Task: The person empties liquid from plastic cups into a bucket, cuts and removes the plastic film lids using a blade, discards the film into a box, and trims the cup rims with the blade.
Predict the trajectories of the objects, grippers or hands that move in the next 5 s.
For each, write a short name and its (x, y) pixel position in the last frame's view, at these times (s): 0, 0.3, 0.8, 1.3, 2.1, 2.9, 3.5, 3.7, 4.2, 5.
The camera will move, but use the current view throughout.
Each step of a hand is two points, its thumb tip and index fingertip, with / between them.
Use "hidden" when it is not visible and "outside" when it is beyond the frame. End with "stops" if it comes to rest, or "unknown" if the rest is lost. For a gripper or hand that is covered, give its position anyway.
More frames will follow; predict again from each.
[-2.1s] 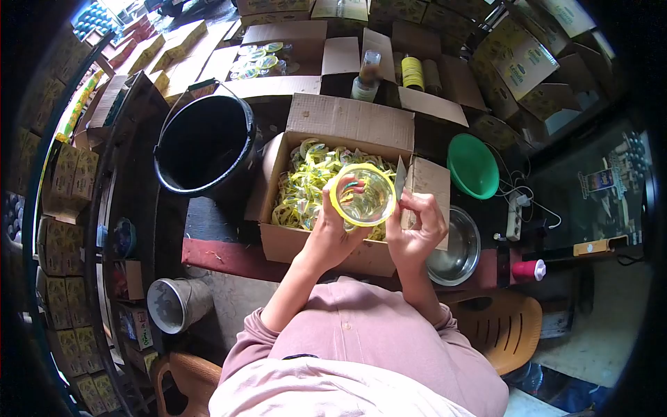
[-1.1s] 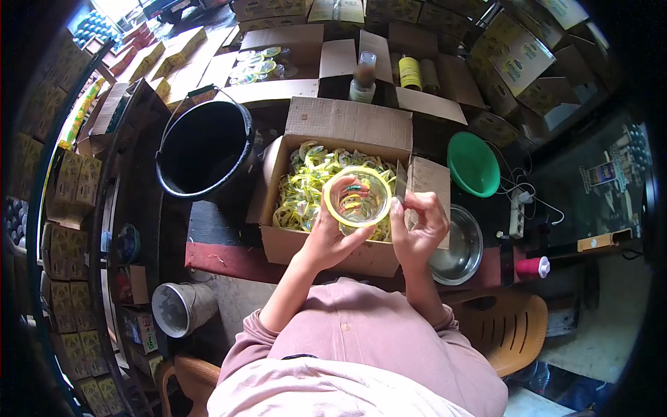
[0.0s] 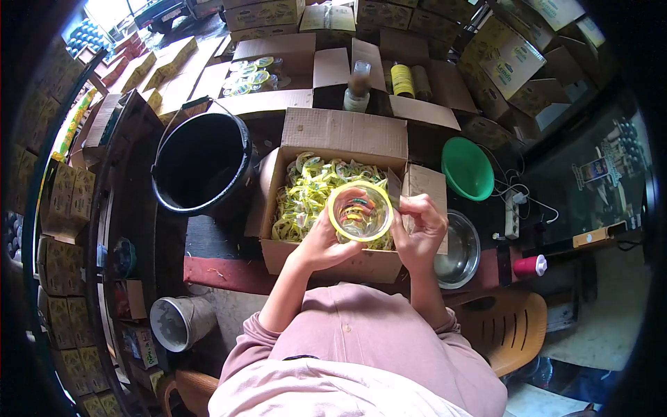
clear plastic cup with yellow rim: (361, 212) (365, 220) (352, 199) (362, 213) (360, 220) (356, 205) (357, 205) (357, 208) (352, 212) (353, 205)
small metal blade: (394, 188) (390, 190) (394, 199) (392, 193) (386, 191) (392, 191) (390, 190) (389, 189) (381, 192) (392, 192)
thin yellow rim strip: hidden hidden hidden hidden (398, 191) (397, 171) (405, 188) (403, 181) (401, 181) (413, 177)
left hand: (364, 242)/(358, 191) (364, 248)/(368, 204) (368, 226)/(344, 179) (363, 243)/(358, 191) (370, 249)/(367, 202) (364, 231)/(355, 182) (362, 232)/(355, 186) (360, 235)/(354, 189) (353, 237)/(356, 192) (373, 230)/(354, 186)

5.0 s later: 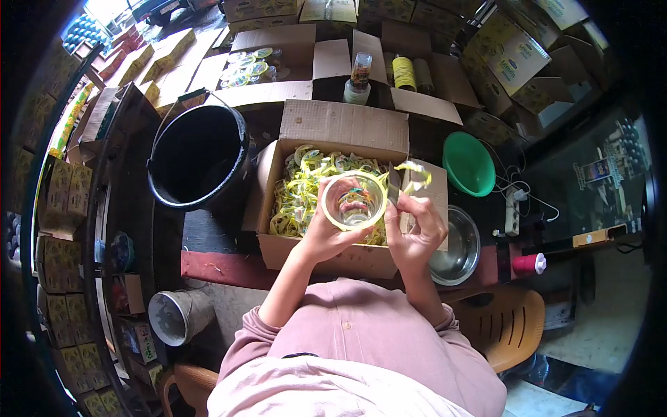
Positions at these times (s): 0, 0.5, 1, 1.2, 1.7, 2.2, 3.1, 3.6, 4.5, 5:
clear plastic cup with yellow rim: (353, 201) (353, 198) (353, 201) (357, 206) (353, 202) (355, 199) (360, 206) (360, 217) (357, 216) (355, 198)
thin yellow rim strip: (416, 174) (414, 197) (421, 185) (422, 189) (405, 174) (406, 179) (408, 194) hidden hidden hidden
left hand: (373, 228)/(354, 182) (372, 223)/(348, 173) (368, 230)/(351, 177) (368, 234)/(357, 182) (375, 227)/(351, 179) (373, 226)/(353, 176) (368, 232)/(359, 184) (370, 245)/(365, 194) (366, 245)/(364, 194) (371, 228)/(356, 175)

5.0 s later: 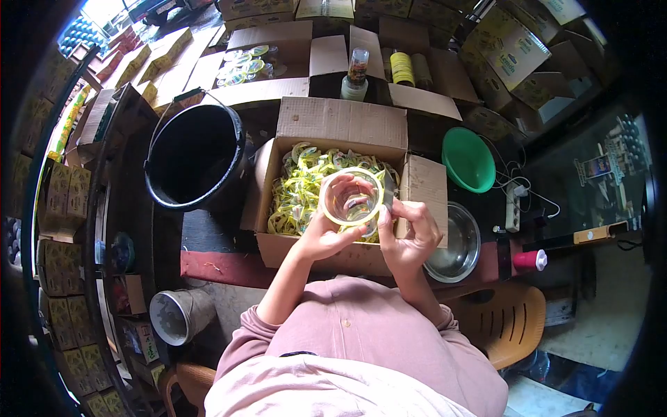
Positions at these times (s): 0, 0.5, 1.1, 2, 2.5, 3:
clear plastic cup with yellow rim: (351, 197) (356, 212) (356, 209) (355, 208) (355, 210) (359, 217)
left hand: (368, 228)/(352, 174) (368, 242)/(357, 184) (366, 239)/(358, 183) (364, 240)/(359, 185) (362, 242)/(360, 186) (362, 248)/(365, 197)

